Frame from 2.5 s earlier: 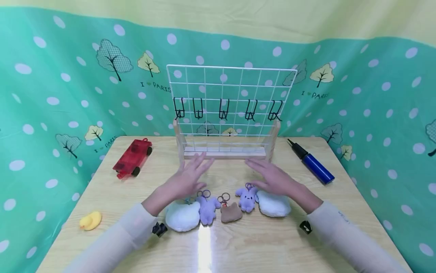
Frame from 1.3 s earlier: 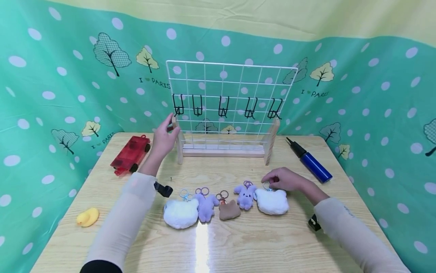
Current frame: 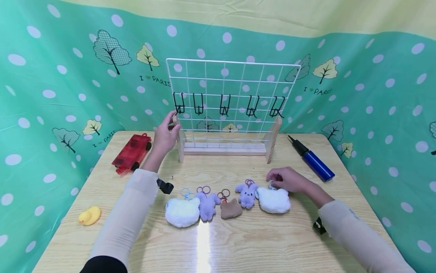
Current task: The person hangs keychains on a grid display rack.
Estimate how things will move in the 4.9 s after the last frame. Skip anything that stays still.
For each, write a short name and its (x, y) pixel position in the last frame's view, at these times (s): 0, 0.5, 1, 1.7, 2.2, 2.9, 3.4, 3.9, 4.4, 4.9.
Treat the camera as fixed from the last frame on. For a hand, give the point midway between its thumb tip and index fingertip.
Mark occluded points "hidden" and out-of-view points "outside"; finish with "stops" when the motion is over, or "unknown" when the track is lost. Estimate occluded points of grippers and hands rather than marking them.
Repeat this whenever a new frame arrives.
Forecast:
white plush cat-head keychain: (274, 200) (274, 201) (274, 187) (273, 170) (274, 160) (275, 145) (274, 139) (272, 139) (271, 136) (271, 136)
right hand: (268, 184) (271, 178) (276, 166) (277, 151) (279, 139) (282, 125) (283, 117) (281, 117) (284, 121) (278, 134)

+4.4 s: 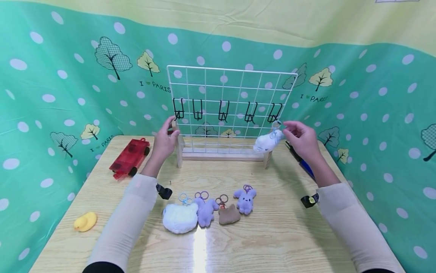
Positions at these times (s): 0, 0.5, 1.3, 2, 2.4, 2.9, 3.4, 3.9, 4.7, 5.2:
purple plush bunny keychain: (245, 200) (245, 200) (245, 200) (245, 200) (246, 201) (246, 200) (246, 201) (246, 201) (248, 195) (249, 186)
right hand: (282, 127) (276, 140) (263, 162) (249, 182) (247, 189) (246, 190) (249, 191) (248, 190) (251, 179) (251, 172)

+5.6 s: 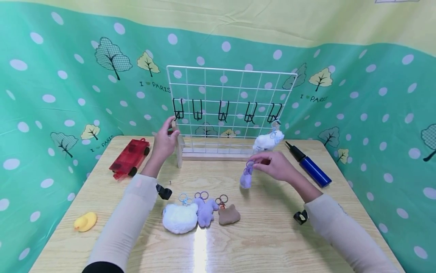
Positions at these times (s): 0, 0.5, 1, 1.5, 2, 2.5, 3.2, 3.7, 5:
purple plush bunny keychain: (247, 178) (250, 163) (249, 155) (249, 146) (251, 141) (250, 140) (249, 137) stops
right hand: (249, 164) (252, 151) (252, 141) (253, 131) (253, 124) (253, 124) (256, 132) (250, 145) (226, 181)

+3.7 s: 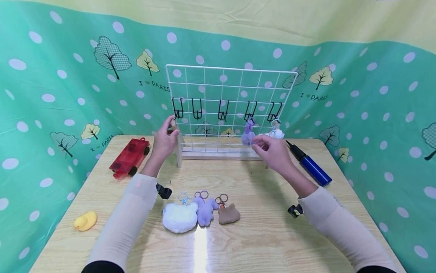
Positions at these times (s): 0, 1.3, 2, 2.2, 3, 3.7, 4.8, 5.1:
brown plush keychain: (229, 215) (229, 215) (229, 215) (229, 215) (229, 215) (228, 213) (229, 182) (227, 176)
right hand: (250, 144) (226, 180) (222, 195) (221, 197) (224, 198) (225, 196) (226, 170) (224, 164)

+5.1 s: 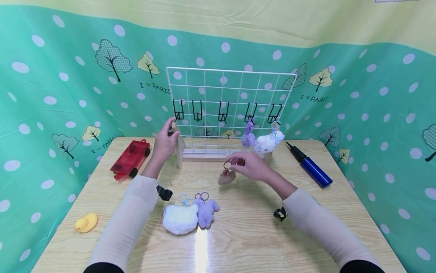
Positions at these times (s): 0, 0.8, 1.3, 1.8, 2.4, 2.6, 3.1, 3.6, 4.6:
brown plush keychain: (227, 177) (225, 167) (225, 156) (224, 146) (225, 144) (225, 142) (224, 140) (222, 139) (224, 136)
right hand: (225, 166) (224, 151) (223, 137) (223, 127) (223, 125) (223, 124) (224, 124) (227, 130) (212, 162)

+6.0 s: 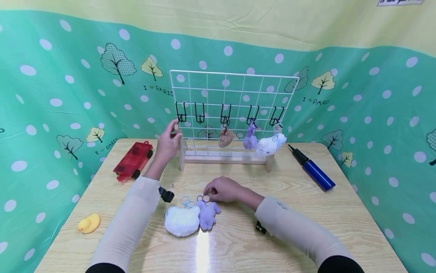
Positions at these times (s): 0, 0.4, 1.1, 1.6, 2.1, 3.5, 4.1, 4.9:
purple plush bunny keychain: (208, 215) (207, 214) (208, 215) (208, 214) (209, 197) (204, 155) (200, 149) (201, 147)
right hand: (204, 199) (203, 199) (209, 200) (207, 196) (206, 181) (202, 142) (198, 131) (199, 126)

